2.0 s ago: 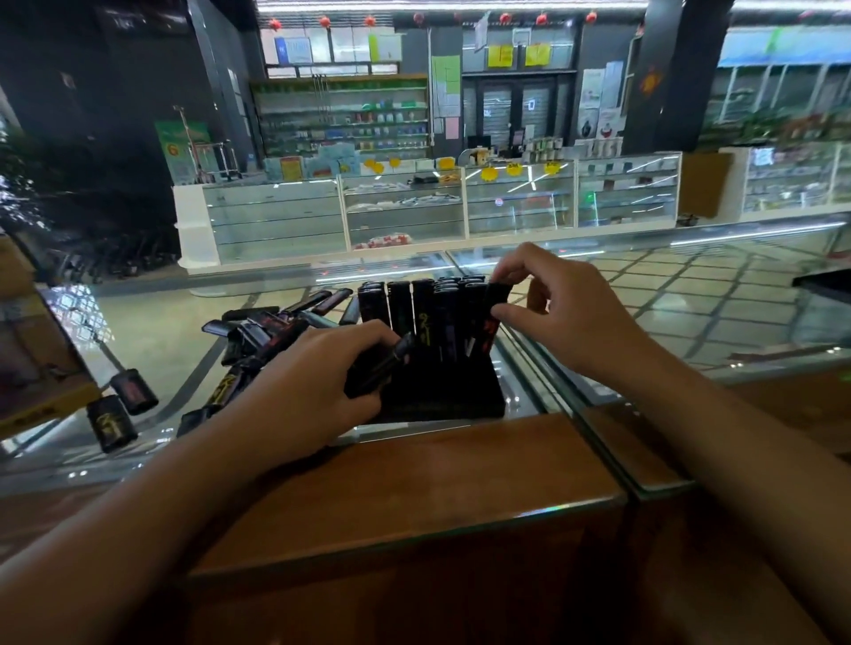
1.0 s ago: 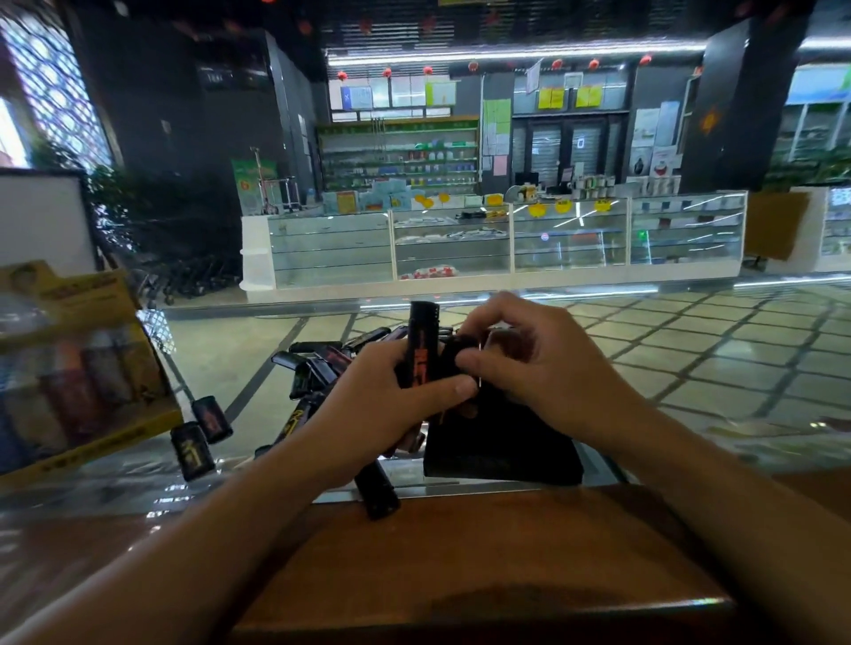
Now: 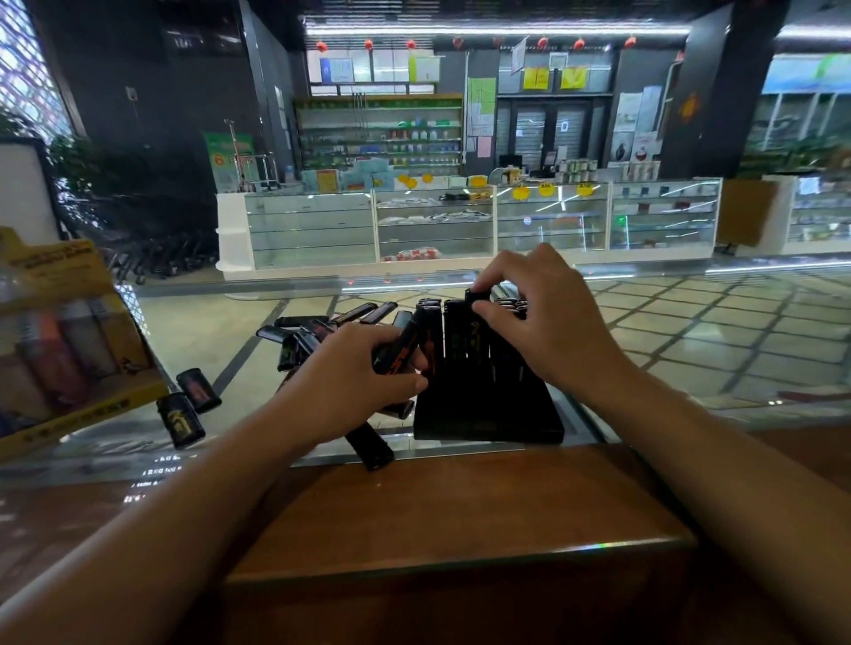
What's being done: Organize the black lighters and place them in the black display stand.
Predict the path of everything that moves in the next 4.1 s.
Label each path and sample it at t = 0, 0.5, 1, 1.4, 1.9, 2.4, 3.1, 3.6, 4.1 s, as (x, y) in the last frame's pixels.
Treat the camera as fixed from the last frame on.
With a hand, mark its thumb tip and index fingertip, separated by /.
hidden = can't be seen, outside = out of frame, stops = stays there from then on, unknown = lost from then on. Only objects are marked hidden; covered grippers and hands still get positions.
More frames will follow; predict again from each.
black lighter with gold print: (476, 330) (476, 343) (477, 346) (478, 348) (478, 348) hidden hidden hidden hidden
black lighter with orange print: (404, 347) (404, 332) (433, 332) (456, 312) (484, 294) (431, 348) stops
black lighter with orange print: hidden hidden hidden hidden (377, 349) (381, 381) (385, 346) (403, 347) (454, 312)
left hand: (425, 381)/(421, 375) (436, 369)/(434, 368) (467, 380)/(464, 368) (450, 358)/(463, 343) (420, 352)/(423, 346) (431, 407)/(420, 401) (417, 374)/(430, 316) (437, 373)/(455, 316) (444, 362)/(456, 361)
right hand: (471, 302)/(475, 291) (470, 309)/(476, 301) (450, 303)/(437, 277) (465, 285)/(458, 255) (493, 273)/(502, 248) (439, 327)/(451, 304) (455, 326)/(444, 270) (423, 339)/(420, 322) (476, 280)/(470, 258)

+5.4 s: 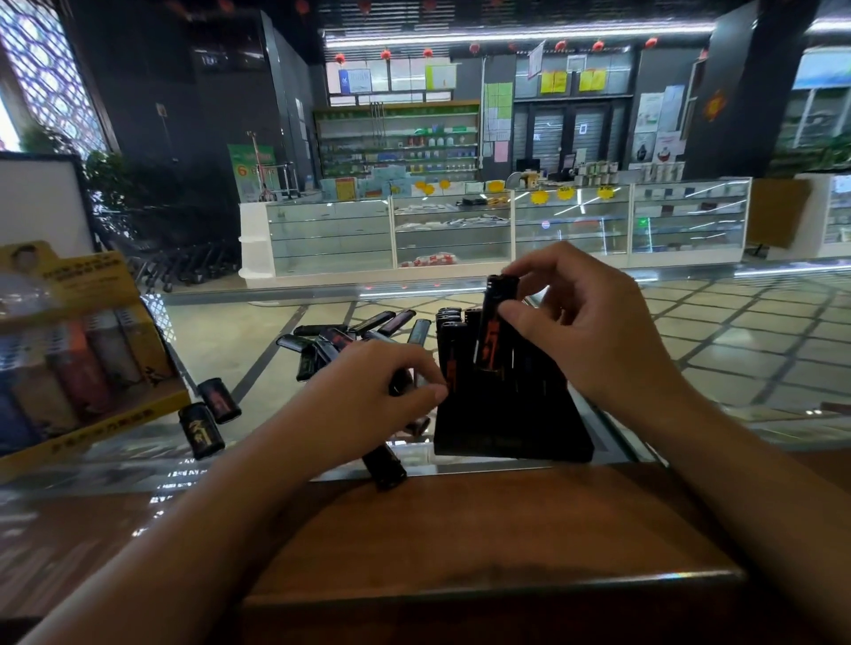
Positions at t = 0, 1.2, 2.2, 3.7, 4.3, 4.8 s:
black lighter with orange print: (495, 326) hidden hidden (452, 372) stops
black lighter with red print: (400, 382) (420, 372) (467, 344) (567, 371) hidden hidden
left hand: (448, 391)/(452, 390) (488, 435)/(471, 316) (449, 363)/(483, 385) (466, 445)/(456, 418) (324, 378)/(338, 362) (174, 437)/(250, 373)
right hand: (501, 305)/(503, 274) (433, 374)/(427, 335) (479, 320)/(476, 297) (567, 343)/(572, 328) (453, 399)/(433, 359) (386, 432)/(350, 379)

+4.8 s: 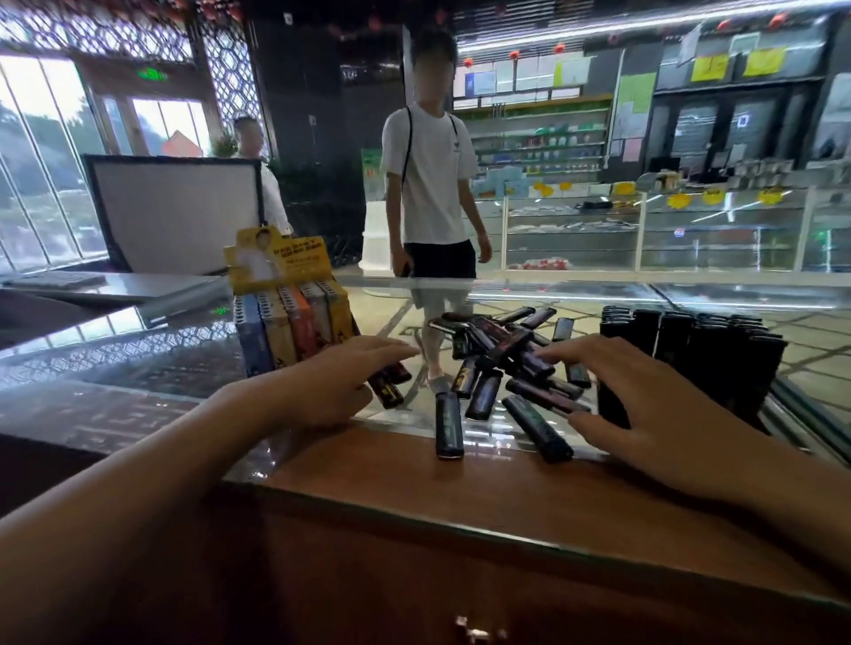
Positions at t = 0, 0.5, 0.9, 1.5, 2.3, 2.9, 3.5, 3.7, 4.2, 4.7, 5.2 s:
black lighter with gold print: (386, 390) (414, 400) (448, 410) (502, 426) (548, 470) (517, 466) (517, 466) (517, 466) (515, 453) (686, 361) (701, 312)
black lighter with green print: (537, 428) (537, 428) (537, 428) (537, 428) (537, 428) (512, 413) (452, 391) (432, 413) (436, 442) (624, 378) (586, 422)
black lighter with green print: (449, 424) (449, 424) (449, 424) (462, 437) (505, 469) (498, 460) stops
left hand: (363, 389)/(420, 346) (399, 392)/(431, 396) (429, 421)/(480, 409) (477, 407)/(550, 383) (490, 450)/(560, 422) (491, 403)/(511, 392) (502, 395)/(474, 369) (484, 410)/(475, 404) (476, 428)/(501, 420) (672, 367)/(673, 352) (625, 409)/(646, 400)
right hand: (558, 411)/(531, 358) (573, 381)/(597, 392) (586, 384)/(630, 393) (662, 494)/(626, 393) (691, 492)/(679, 413) (705, 431)/(701, 385) (685, 447)/(704, 446) (693, 432)/(670, 436) (689, 424)/(669, 439) (690, 373)/(673, 331) (683, 306)/(702, 259)

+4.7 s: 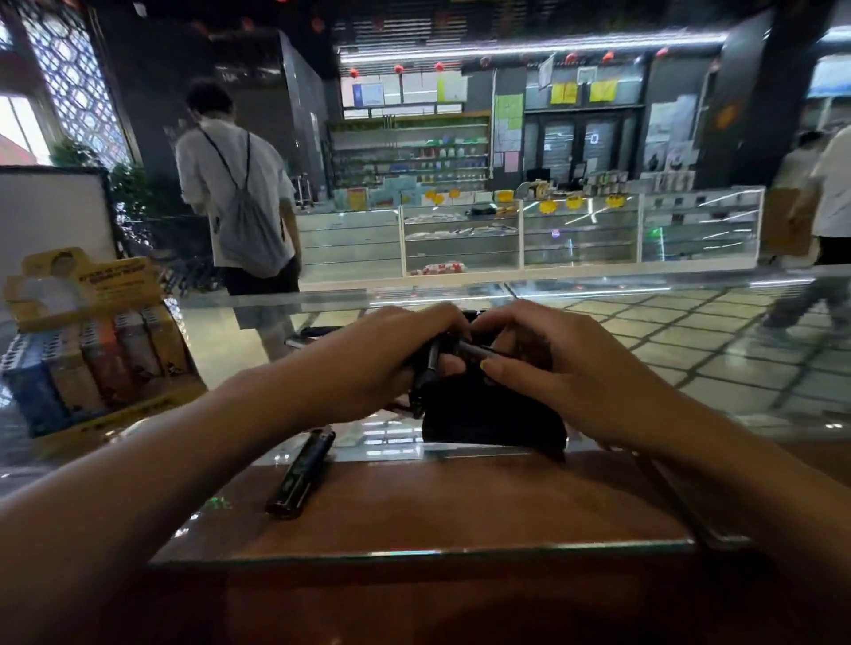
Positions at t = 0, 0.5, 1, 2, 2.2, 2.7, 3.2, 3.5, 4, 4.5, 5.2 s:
black lighter with gold print: (476, 354) (492, 308) (490, 348) hidden hidden hidden hidden hidden (490, 359) stops
black lighter with green print: (425, 376) (410, 425) (419, 435) (438, 359) (451, 337) (450, 355) (460, 332) (497, 304) (467, 340) (465, 358) (465, 358)
left hand: (468, 360)/(471, 347) (446, 403)/(462, 392) (448, 402)/(469, 381) (435, 379)/(442, 339) (429, 353)/(444, 350) (440, 369)/(452, 319) (447, 350)/(453, 354) (434, 376)/(442, 370) (440, 397)/(446, 385) (442, 382)/(438, 344) (447, 280)/(431, 285)
right hand: (482, 364)/(467, 328) (481, 304)/(489, 261) (479, 346)/(486, 312) (443, 373)/(435, 315) (460, 359)/(442, 293) (451, 344)/(444, 309) (458, 335)/(452, 302) (500, 298)/(509, 262) (461, 328)/(465, 300) (457, 315)/(460, 288) (416, 360)/(421, 363)

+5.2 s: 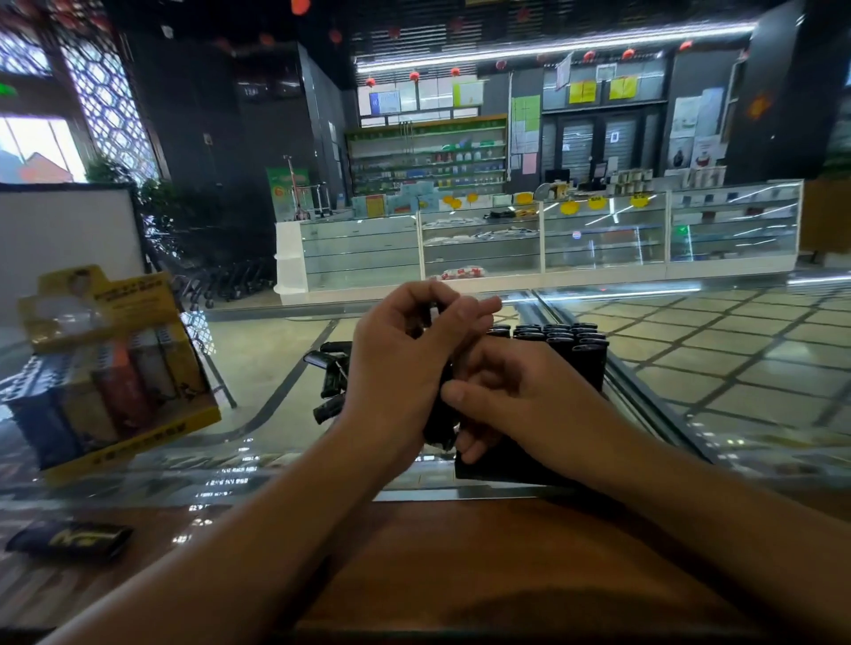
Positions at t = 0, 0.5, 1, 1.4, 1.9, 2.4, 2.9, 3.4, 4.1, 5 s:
black lighter with red-orange print: hidden hidden hidden hidden hidden hidden hidden (423, 371) (512, 350) (532, 363)
black lighter with purple print: (441, 379) (435, 359) (481, 342) (488, 335) (515, 328) (572, 352) (574, 389) hidden hidden hidden
left hand: (484, 298)/(464, 302) (458, 302)/(454, 304) (454, 334)/(455, 372) (467, 345)/(474, 373) (483, 375)/(484, 386) (483, 447)/(473, 437) (476, 443)/(477, 436) (421, 286)/(430, 294) (512, 399)/(521, 392) (501, 396)/(510, 444)
right hand: (447, 387)/(453, 390) (449, 395)/(441, 368) (525, 294)/(510, 282) (521, 309)/(512, 283) (527, 304)/(538, 275) (578, 326)/(593, 295) (564, 375)/(567, 345) (470, 419)/(471, 365) (517, 328)/(513, 294) (532, 320)/(528, 312)

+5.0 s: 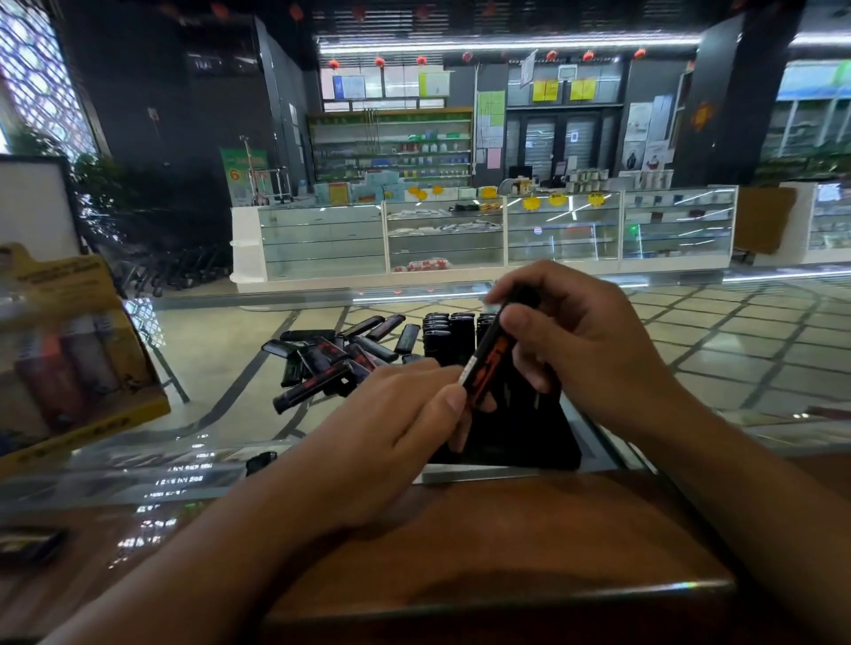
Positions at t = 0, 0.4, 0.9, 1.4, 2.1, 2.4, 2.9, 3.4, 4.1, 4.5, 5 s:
black lighter with red-orange print: (495, 348) (497, 355) (444, 377) (437, 385) (435, 375) stops
black lighter with green print: (261, 465) (261, 465) (261, 465) (261, 465) (261, 465) (261, 465) (261, 465) (294, 485) hidden hidden hidden
black lighter with gold print: (24, 545) (24, 545) (24, 545) (24, 545) (24, 545) (15, 544) outside (253, 471) (353, 364) (369, 397) (372, 395)
left hand: (464, 381)/(473, 429) (440, 434)/(449, 397) (440, 472)/(463, 437) (435, 469)/(452, 449) (341, 334)/(368, 345) (244, 333)/(277, 337) (1, 561)/(68, 513) (249, 484)/(293, 443) (353, 390)/(359, 371) (372, 417)/(396, 383) (374, 422)/(396, 395)
right hand: (495, 306)/(491, 298) (484, 330)/(508, 299) (448, 364)/(447, 326) (452, 367)/(434, 343) (460, 392)/(430, 352) (442, 418)/(424, 410) (363, 500)/(340, 451) (321, 515)/(295, 472) (429, 444)/(417, 416) (447, 410)/(407, 373) (449, 406)/(429, 409)

